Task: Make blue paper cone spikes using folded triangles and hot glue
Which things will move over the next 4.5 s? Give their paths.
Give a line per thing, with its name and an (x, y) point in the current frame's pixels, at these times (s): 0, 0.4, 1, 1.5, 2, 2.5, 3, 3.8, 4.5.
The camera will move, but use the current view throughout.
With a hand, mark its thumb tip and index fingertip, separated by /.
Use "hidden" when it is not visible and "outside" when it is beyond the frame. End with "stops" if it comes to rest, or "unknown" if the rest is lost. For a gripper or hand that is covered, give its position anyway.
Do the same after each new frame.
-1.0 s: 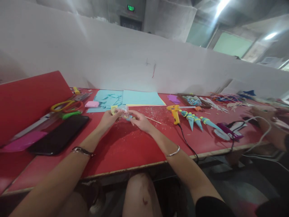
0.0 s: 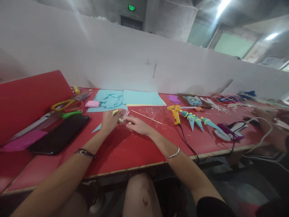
small yellow clay ball: hidden hidden hidden (131, 113) (134, 115) (136, 117) (134, 115) (137, 117) (141, 117)
right hand: (126, 126)/(119, 120) (126, 125)/(121, 121) (126, 123)/(127, 120) (131, 116)/(132, 114) (129, 115)/(135, 117) (133, 114)/(132, 114) (130, 117)/(130, 114) (134, 110)/(142, 115) (136, 109)/(138, 114)

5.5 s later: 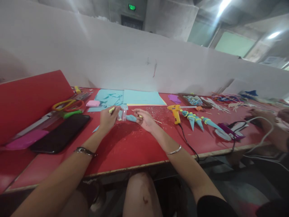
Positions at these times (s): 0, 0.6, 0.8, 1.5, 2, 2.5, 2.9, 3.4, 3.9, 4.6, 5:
small clear plastic bag of yellow clay: (121, 113) (122, 113) (122, 113) (123, 113) (123, 111) (124, 113) (125, 116) (126, 116) (126, 117) (117, 113) (117, 113)
small yellow clay ball: (140, 116) (141, 115) (136, 115) (135, 118) (138, 113) (133, 118) (130, 121) (131, 120) (132, 121) (132, 118) (130, 120)
left hand: (120, 107)/(122, 111) (119, 107)/(122, 111) (119, 107)/(121, 111) (118, 106)/(122, 112) (119, 105)/(123, 107) (123, 109)/(124, 112) (123, 110)/(126, 114) (124, 110)/(127, 114) (125, 111)/(127, 115) (115, 106)/(119, 110) (115, 106)/(119, 110)
right hand: (136, 111)/(135, 111) (137, 112)/(135, 111) (135, 112)/(132, 111) (135, 115)/(132, 114) (135, 116)/(130, 111) (131, 120)/(125, 118) (128, 124)/(122, 123) (129, 123)/(124, 122) (130, 125)/(128, 123) (130, 122)/(130, 119) (128, 118)/(129, 120)

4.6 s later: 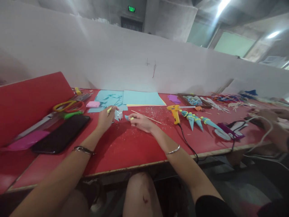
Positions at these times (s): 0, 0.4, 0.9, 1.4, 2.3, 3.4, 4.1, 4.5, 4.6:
small clear plastic bag of yellow clay: (117, 114) (117, 113) (121, 114) (121, 114) stops
left hand: (115, 107)/(119, 111) (115, 107)/(118, 111) (118, 107)/(122, 112) (118, 108)/(122, 113) (117, 107)/(122, 113) (118, 107)/(122, 113) (115, 104)/(126, 110) stops
right hand: (130, 122)/(130, 120) (127, 118)/(129, 121) (130, 114)/(131, 114) (133, 115)/(133, 114) (129, 119)/(133, 118) (133, 116)/(133, 112) (128, 118)/(131, 112) (127, 118)/(129, 115) (127, 118)/(129, 116)

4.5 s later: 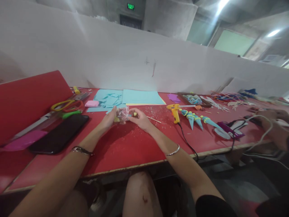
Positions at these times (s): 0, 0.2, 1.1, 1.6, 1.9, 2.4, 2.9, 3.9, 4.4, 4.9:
small clear plastic bag of yellow clay: (122, 115) (122, 115) (129, 119) (126, 120) (126, 120) (126, 117) (125, 117) (125, 115) (131, 115) (135, 114)
left hand: (118, 104)/(127, 109) (118, 105)/(127, 110) (127, 113)/(125, 117) (129, 117)/(125, 118) (130, 118)/(128, 118) (130, 116)/(125, 118) (128, 114)/(124, 116) (127, 114)/(121, 118) (132, 116)/(128, 118) (137, 121)/(134, 121)
right hand: (127, 118)/(128, 114) (126, 117)/(129, 115) (128, 116)/(130, 117) (127, 117)/(130, 120) (125, 121)/(132, 120) (127, 117)/(132, 120) (126, 118)/(129, 121) (124, 119)/(128, 120) (129, 113)/(137, 118) (137, 113)/(141, 117)

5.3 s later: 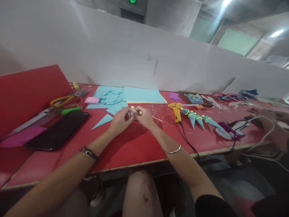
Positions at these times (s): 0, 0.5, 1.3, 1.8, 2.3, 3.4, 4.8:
small clear plastic bag of yellow clay: (133, 112) (137, 113) (136, 113) (138, 112) (136, 112) (132, 105) (132, 112)
left hand: (133, 116)/(132, 116) (137, 120)/(137, 120) (136, 120)/(135, 121) (138, 121)/(138, 121) (137, 120)/(136, 122) (133, 111)/(132, 113) (133, 111)/(132, 113)
right hand: (134, 112)/(137, 115) (138, 110)/(140, 115) (136, 112)/(138, 115) (137, 112)/(139, 116) (137, 115)/(140, 115) (134, 110)/(135, 110) (136, 106)/(132, 108)

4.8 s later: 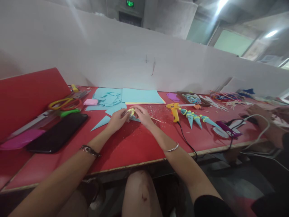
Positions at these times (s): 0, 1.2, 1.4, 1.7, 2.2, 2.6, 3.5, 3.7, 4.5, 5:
left hand: (131, 113)/(130, 114) (128, 107)/(129, 113) (129, 107)/(129, 112) (127, 107)/(128, 111) (128, 107)/(128, 110) (130, 110)/(129, 109) (132, 113)/(132, 113) (131, 112)/(132, 113) (125, 106)/(124, 110) (127, 107)/(126, 111)
right hand: (134, 107)/(130, 109) (135, 107)/(136, 111) (136, 109)/(135, 109) (138, 105)/(140, 111) (137, 113)/(137, 108) (135, 108)/(134, 108) (132, 109)/(133, 112) (131, 110)/(132, 112) (137, 107)/(135, 109) (133, 108)/(128, 104)

